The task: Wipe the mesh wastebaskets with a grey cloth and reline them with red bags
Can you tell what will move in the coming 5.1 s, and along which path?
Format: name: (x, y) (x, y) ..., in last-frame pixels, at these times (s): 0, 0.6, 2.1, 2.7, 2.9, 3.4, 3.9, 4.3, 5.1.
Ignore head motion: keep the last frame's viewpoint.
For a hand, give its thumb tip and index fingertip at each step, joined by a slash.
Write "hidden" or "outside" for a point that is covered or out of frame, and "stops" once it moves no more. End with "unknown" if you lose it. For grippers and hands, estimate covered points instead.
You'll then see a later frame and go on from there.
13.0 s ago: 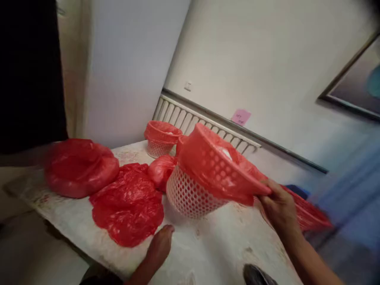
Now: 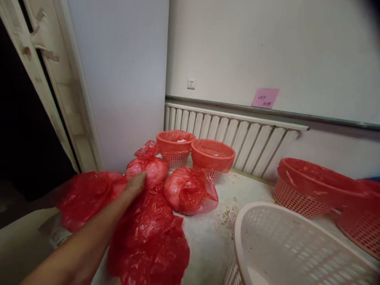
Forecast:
pale pink mesh wastebasket: (294, 252) (290, 283) (266, 262) (262, 252) (255, 246) (259, 258) (264, 250) (266, 264) (272, 268)

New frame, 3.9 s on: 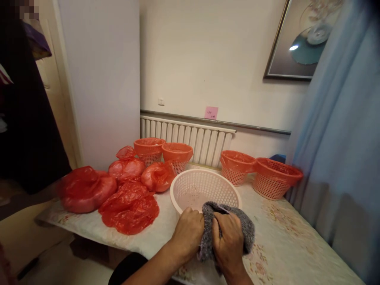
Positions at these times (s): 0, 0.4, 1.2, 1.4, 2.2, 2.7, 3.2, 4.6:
pale pink mesh wastebasket: (204, 202) (204, 208) (207, 209) (207, 207) (202, 200) (201, 206) (194, 198) (211, 219)
grey cloth: (226, 227) (233, 214) (234, 218) (231, 218) (232, 221) (238, 213) (229, 226) (244, 213)
left hand: (207, 222)/(205, 227) (195, 213)/(192, 219) (193, 215)/(191, 221) (202, 222)/(200, 224) (205, 221)/(204, 224) (196, 214)/(193, 220) (198, 222)/(197, 230) (205, 228)/(204, 228)
right hand: (216, 218)/(212, 215) (237, 207)/(231, 205) (237, 212)/(232, 207) (232, 212)/(228, 209) (229, 214)/(224, 213) (242, 209)/(236, 207) (216, 231)/(217, 218) (242, 216)/(239, 203)

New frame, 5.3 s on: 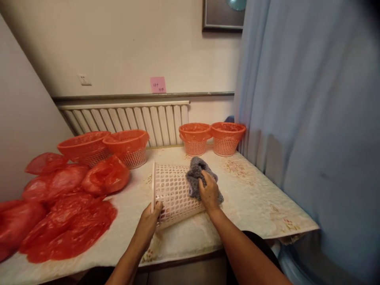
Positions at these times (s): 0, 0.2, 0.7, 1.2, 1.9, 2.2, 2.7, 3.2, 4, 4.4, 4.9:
grey cloth: (202, 180) (184, 190) (206, 173) (178, 191) (196, 182) (178, 196) (204, 179) (171, 208) (186, 189) (189, 192) (201, 194)
left hand: (163, 202)/(164, 208) (166, 198)/(170, 205) (165, 193)/(171, 200) (162, 181)/(174, 190) (171, 203)/(178, 209) (158, 183)/(172, 189) (155, 178)/(167, 182) (154, 178)/(168, 182) (155, 186)/(167, 190) (157, 185)/(169, 190) (167, 200)/(174, 199)
right hand: (200, 180)/(199, 171) (179, 201)/(173, 190) (209, 177)/(206, 169) (177, 205)/(172, 194) (194, 187)/(193, 179) (173, 214)/(167, 205) (206, 182)/(205, 173) (164, 233)/(162, 226) (189, 198)/(183, 192) (185, 203)/(179, 193) (204, 184)/(202, 175)

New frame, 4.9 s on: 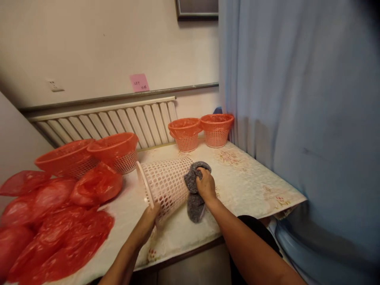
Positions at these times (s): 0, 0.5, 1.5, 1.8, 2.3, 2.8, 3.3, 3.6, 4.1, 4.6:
pale pink mesh wastebasket: (167, 186) (176, 189) (174, 187) stops
grey cloth: (197, 188) (176, 195) stops
left hand: (161, 199)/(170, 197) (150, 195)/(165, 194) (157, 211)/(165, 218) (158, 218)/(161, 230) (159, 223)/(160, 225) (153, 222)/(154, 238) (152, 224)/(154, 239) (151, 225)/(155, 238) (151, 225)/(155, 238) (151, 225)/(157, 235)
right hand: (198, 177)/(195, 168) (173, 210)/(164, 204) (173, 211)/(165, 203) (173, 212)/(165, 205) stops

